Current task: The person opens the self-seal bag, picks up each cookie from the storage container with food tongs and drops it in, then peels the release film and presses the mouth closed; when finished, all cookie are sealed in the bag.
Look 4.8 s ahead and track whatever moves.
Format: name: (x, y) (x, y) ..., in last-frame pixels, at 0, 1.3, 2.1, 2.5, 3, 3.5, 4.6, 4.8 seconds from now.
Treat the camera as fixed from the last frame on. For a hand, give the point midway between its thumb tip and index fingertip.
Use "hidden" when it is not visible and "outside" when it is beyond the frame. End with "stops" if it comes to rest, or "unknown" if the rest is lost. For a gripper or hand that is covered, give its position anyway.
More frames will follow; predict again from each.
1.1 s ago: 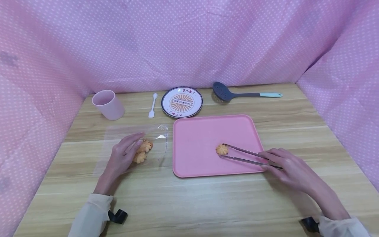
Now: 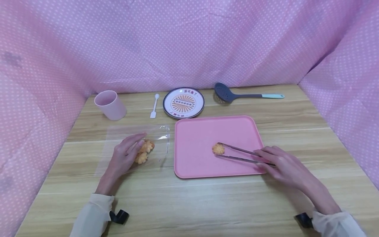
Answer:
metal food tongs: (250, 157) (226, 146) (210, 144) (202, 145) (193, 145) (185, 144) (176, 144) (176, 144)
flower-shaped cookie: (219, 149) (195, 141) (178, 141) (170, 142) (161, 141) (154, 141) (147, 140) (149, 140)
right hand: (256, 162) (230, 148) (213, 146) (204, 147) (193, 147) (186, 146) (175, 147) (175, 147)

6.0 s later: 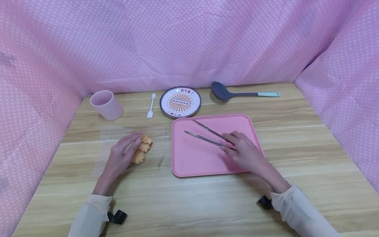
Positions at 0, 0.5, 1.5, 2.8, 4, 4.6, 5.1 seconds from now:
metal food tongs: (219, 140) (250, 138) (286, 138) (288, 143) (291, 151) stops
right hand: (221, 143) (254, 143) (286, 147) (291, 148) (204, 152) (163, 164) (150, 165)

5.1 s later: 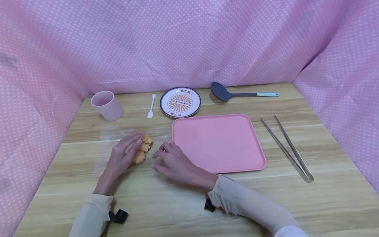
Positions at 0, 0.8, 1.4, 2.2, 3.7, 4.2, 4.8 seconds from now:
clear self-seal bag with cookies: (134, 149) (135, 148) (136, 148) (138, 147) (154, 128) (173, 130) (178, 131)
left hand: (139, 140) (140, 139) (148, 126) (158, 126) (116, 98) (138, 99) (148, 101)
right hand: (150, 165) (148, 166) (148, 165) (149, 165) (183, 130) (211, 119) (223, 119)

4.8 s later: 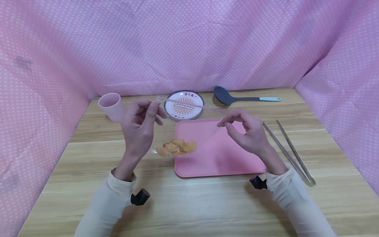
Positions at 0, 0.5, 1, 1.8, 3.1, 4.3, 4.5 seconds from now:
clear self-seal bag with cookies: (182, 132) (188, 131) (195, 136) stops
left hand: (155, 103) (170, 104) (185, 108) (188, 110) (188, 110) (187, 108) (188, 107)
right hand: (225, 121) (224, 105) (201, 100) (190, 103) (190, 105) (194, 98) (195, 98)

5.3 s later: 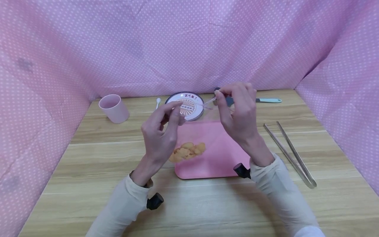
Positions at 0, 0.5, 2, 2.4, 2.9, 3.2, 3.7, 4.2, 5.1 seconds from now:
clear self-seal bag with cookies: (193, 135) (191, 135) (186, 132) (184, 132) (186, 132) (187, 132) (187, 132) (184, 132) (184, 132)
thin clear release film strip: (208, 103) (220, 103) (250, 105) (258, 109) (262, 110) (263, 111) (268, 113) (282, 130) (272, 137)
left hand: (178, 106) (174, 106) (159, 103) stops
right hand: (217, 92) (235, 93) (277, 103) (285, 107) (290, 109) (292, 109) (296, 110) (298, 117) (295, 125)

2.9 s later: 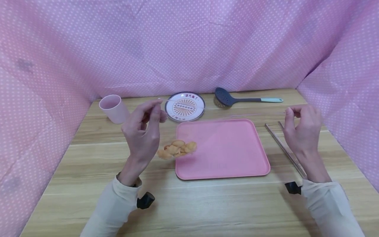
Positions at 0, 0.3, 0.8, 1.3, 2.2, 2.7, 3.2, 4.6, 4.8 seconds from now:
clear self-seal bag with cookies: (187, 133) (187, 133) (187, 132) (185, 132) (184, 133) (184, 133) (187, 133) (202, 136) (202, 134)
thin clear release film strip: (264, 111) (265, 111) (269, 113) (283, 130) (273, 137) (272, 140) hidden hidden hidden
right hand: (292, 109) (294, 109) (298, 110) (300, 117) (297, 126) (297, 123) (243, 131) (239, 114) (241, 112)

